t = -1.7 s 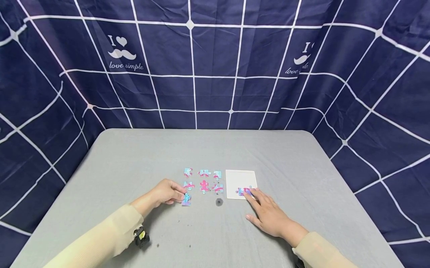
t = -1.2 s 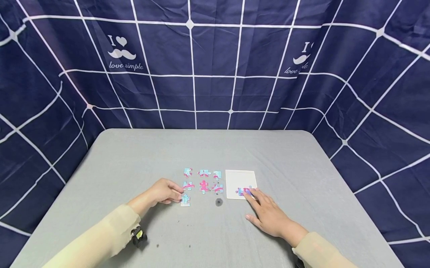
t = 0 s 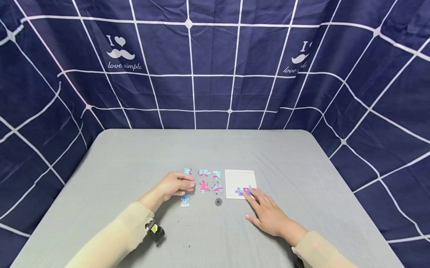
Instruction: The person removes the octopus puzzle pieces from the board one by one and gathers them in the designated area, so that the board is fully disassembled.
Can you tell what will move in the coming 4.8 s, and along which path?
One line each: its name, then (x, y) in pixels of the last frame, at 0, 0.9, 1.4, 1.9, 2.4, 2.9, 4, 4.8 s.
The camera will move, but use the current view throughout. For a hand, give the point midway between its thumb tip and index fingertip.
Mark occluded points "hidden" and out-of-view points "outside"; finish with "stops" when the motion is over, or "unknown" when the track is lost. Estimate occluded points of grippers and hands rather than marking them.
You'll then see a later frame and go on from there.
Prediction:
left hand: (200, 184) (226, 185) (236, 187) (242, 187) (243, 188) (244, 189) stops

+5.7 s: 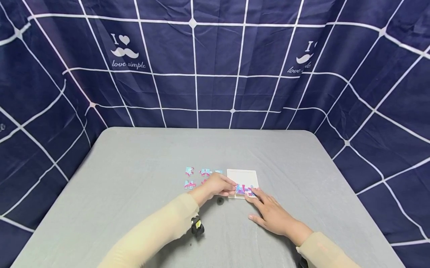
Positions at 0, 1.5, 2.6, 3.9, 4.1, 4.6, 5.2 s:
blue and magenta edge puzzle piece: (241, 189) (208, 197) (207, 203) stops
left hand: (242, 189) (209, 197) (203, 199) (222, 193) (226, 192) (237, 187) (246, 185)

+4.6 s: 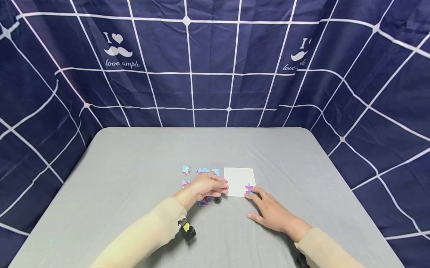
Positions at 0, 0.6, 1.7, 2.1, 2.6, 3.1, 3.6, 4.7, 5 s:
left hand: (233, 185) (243, 183) (250, 184) stops

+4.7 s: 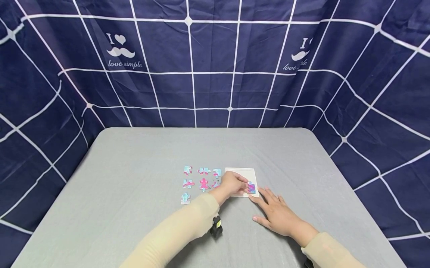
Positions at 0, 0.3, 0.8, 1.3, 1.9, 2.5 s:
purple and pink corner puzzle piece: (251, 188) (249, 187) (238, 187) (229, 190) (223, 196) (220, 198)
left hand: (255, 186) (252, 185) (242, 185) (233, 188) (226, 194) (224, 196)

